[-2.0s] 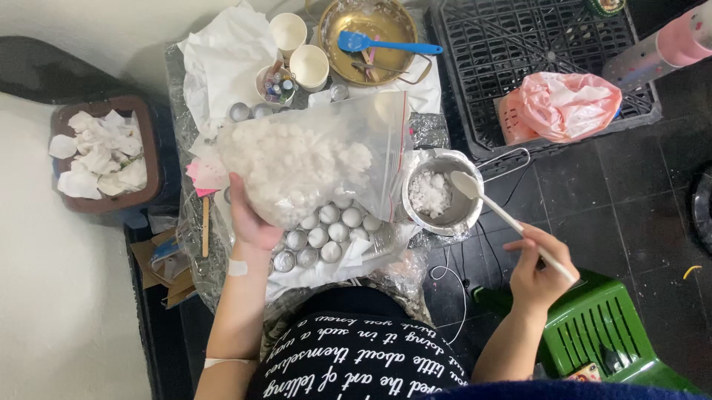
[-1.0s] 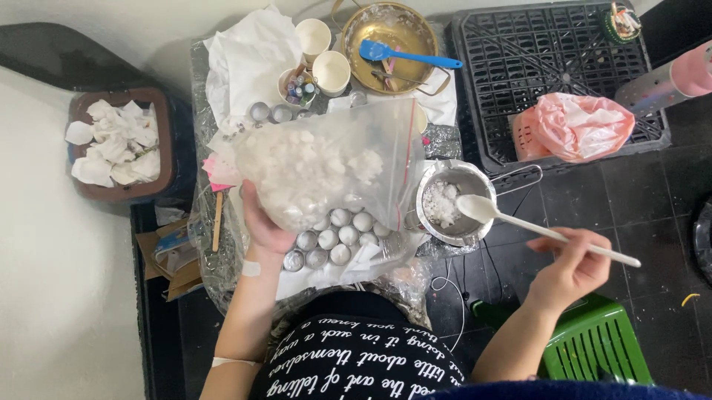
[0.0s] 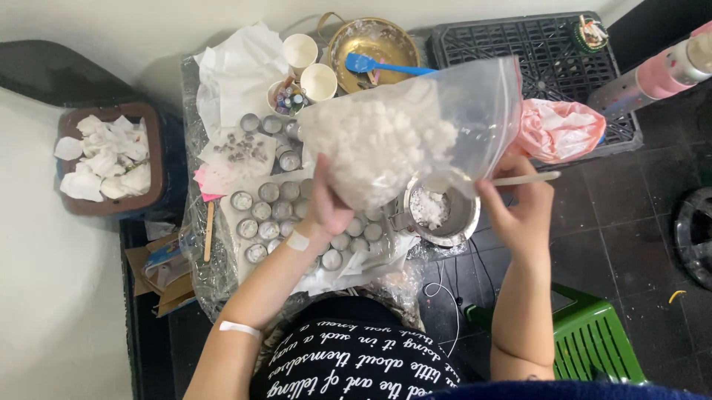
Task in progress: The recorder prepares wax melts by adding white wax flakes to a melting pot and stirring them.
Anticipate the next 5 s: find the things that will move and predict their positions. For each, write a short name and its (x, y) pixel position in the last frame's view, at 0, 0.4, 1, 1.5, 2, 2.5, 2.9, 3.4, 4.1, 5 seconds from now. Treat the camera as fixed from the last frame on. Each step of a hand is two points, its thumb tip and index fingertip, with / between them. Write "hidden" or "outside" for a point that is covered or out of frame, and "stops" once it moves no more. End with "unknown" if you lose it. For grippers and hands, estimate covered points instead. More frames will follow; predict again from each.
clear zip bag of white wax flakes: (406, 131) (427, 129) (551, 55) (539, 74) (540, 74) (570, 71) stops
long white plastic spoon: (498, 182) (544, 171) outside (615, 45) (608, 62) (629, 107) (488, 207) (497, 234) (503, 240) (502, 234)
left hand: (319, 155)/(356, 141) (332, 156)/(363, 153) (469, 76)/(454, 75) (474, 77)/(469, 70) (447, 134)/(451, 122) (475, 138)/(475, 131) (388, 172)/(392, 150) (430, 210)/(436, 188) (445, 220)/(459, 210) (450, 211)/(461, 202)
right hand: (480, 179)/(491, 172) (536, 162)/(548, 167) (704, 25)/outside (591, 47)/(606, 54) (580, 66)/(599, 62) (645, 94)/(634, 93) (516, 211)/(503, 205) (532, 242)/(504, 237) (536, 249)/(510, 246) (542, 240)/(515, 241)

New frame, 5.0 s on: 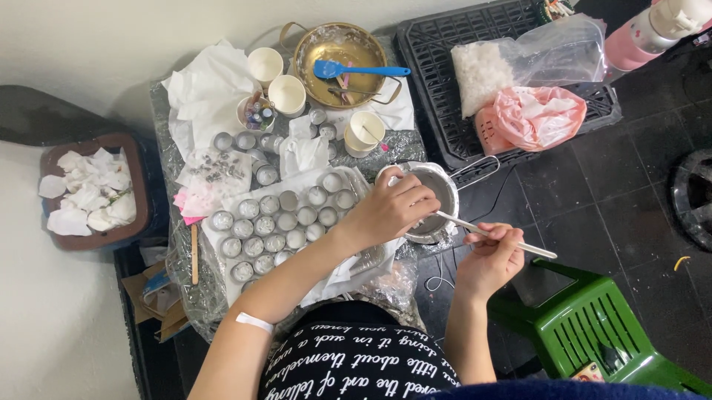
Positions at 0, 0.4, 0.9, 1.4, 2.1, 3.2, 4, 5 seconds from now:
long white plastic spoon: (481, 231) (476, 225) (487, 235) (486, 226) (492, 227) (506, 223) (520, 224) (512, 236)
left hand: (424, 216)/(434, 206) (423, 208)/(432, 199) (420, 219)/(436, 206) (427, 210)/(435, 201) (424, 218)/(429, 211) (414, 227)/(420, 224) (404, 215)/(411, 214) (441, 224)/(426, 210)
right hand: (520, 234)/(493, 237) (520, 227)/(494, 230) (528, 239)/(497, 239) (531, 229)/(502, 230) (532, 232)/(502, 231) (559, 231)/(525, 228) (576, 236)/(545, 232) (560, 248)/(525, 242)

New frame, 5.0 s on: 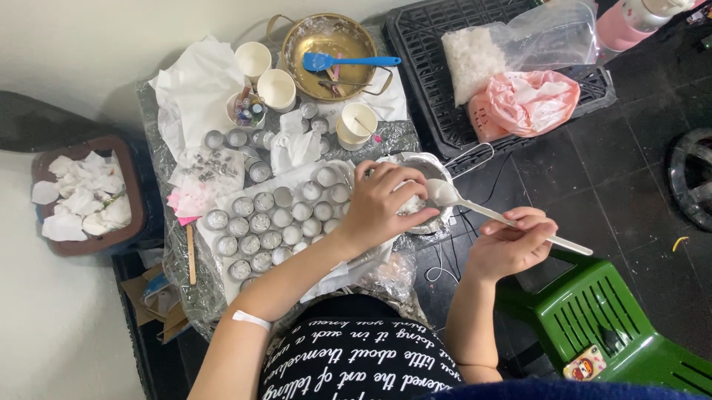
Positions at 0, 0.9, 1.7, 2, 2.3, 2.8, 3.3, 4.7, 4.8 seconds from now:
long white plastic spoon: (508, 221) (505, 220) (489, 219) (483, 223) (479, 228) (476, 220) (491, 210) (464, 233) (460, 232)
left hand: (436, 213)/(420, 199) (414, 186)/(407, 185) (432, 204)/(433, 198) (433, 201)/(427, 197) (430, 203)/(427, 196) (429, 205)/(427, 199) (427, 209)/(415, 207) (425, 198)/(419, 194) (426, 196)/(421, 191)
right hand: (557, 231)/(522, 227) (558, 230)/(523, 228) (537, 236)/(508, 228) (528, 241)/(500, 233) (515, 249)/(493, 235) (508, 238)/(485, 228) (539, 227)/(516, 221) (471, 259)/(475, 242) (467, 263)/(472, 243)

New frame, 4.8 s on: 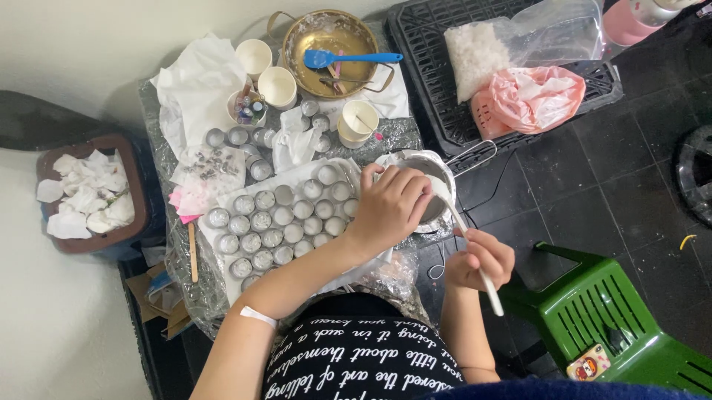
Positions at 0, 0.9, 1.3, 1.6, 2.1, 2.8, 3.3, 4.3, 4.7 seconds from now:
long white plastic spoon: (464, 231) (457, 230) (451, 231) (449, 233) (449, 236) (505, 222) (493, 209) (495, 210) (500, 209)
right hand: (470, 262)/(475, 242) (449, 260)/(453, 237) (441, 258)/(445, 238) (432, 259)/(439, 241) (433, 261)/(438, 243) (543, 235)/(514, 229) (520, 206)/(498, 208) (526, 213)/(500, 213) (530, 209)/(504, 212)

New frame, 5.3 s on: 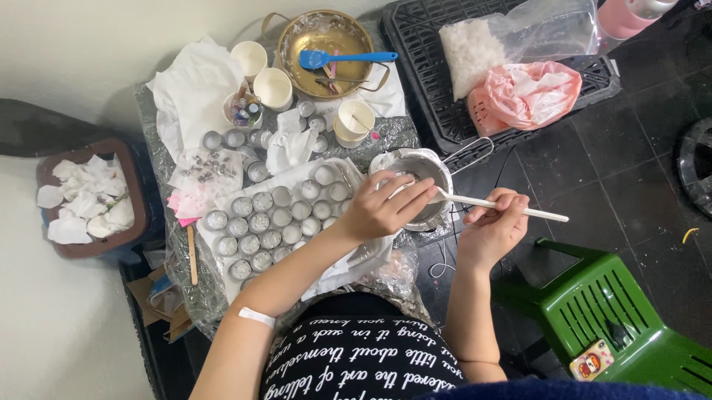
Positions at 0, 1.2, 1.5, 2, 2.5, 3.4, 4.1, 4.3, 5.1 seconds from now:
long white plastic spoon: (494, 204) (493, 205) (485, 208) (488, 204) (509, 199) (508, 204) (502, 201) stops
left hand: (423, 197)/(431, 187) (427, 190)/(429, 179) (426, 193)/(426, 180) (429, 198)/(427, 191) (420, 204)/(422, 194) (426, 191)/(435, 177) (413, 189)/(422, 180) stops
right hand: (529, 201)/(502, 209) (529, 205)/(501, 208) (519, 213)/(492, 210) (524, 212)/(497, 207) (554, 206)/(522, 206) (551, 208)/(520, 209) (524, 202)/(504, 199) (534, 199)/(510, 199) (534, 196)/(509, 197)

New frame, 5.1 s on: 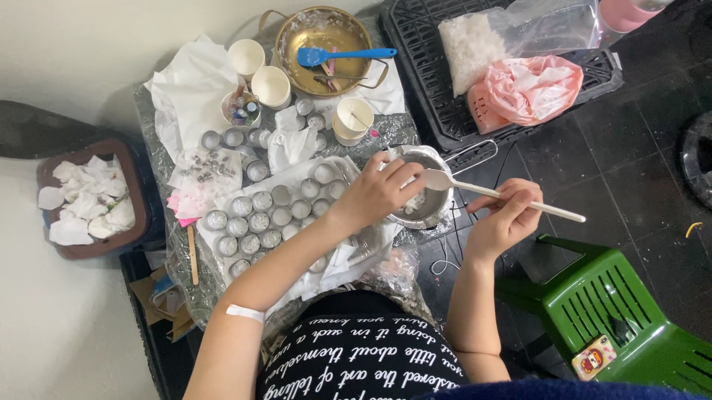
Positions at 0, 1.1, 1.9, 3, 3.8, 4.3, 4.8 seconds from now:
long white plastic spoon: (503, 196) (496, 201) (489, 192) (487, 191) (492, 194) (501, 196) (479, 203)
left hand: (408, 185)/(419, 177) (427, 198)/(423, 195) (427, 204)/(422, 192) (424, 189)/(428, 167) (417, 179)/(423, 165) (419, 183)/(423, 175) (436, 198)/(438, 192)
right hand: (533, 194)/(508, 196) (526, 198)/(502, 201) (518, 181)/(500, 185) (524, 184)/(502, 193) (530, 187)/(508, 195) (536, 190)/(514, 196) (492, 195)/(480, 196)

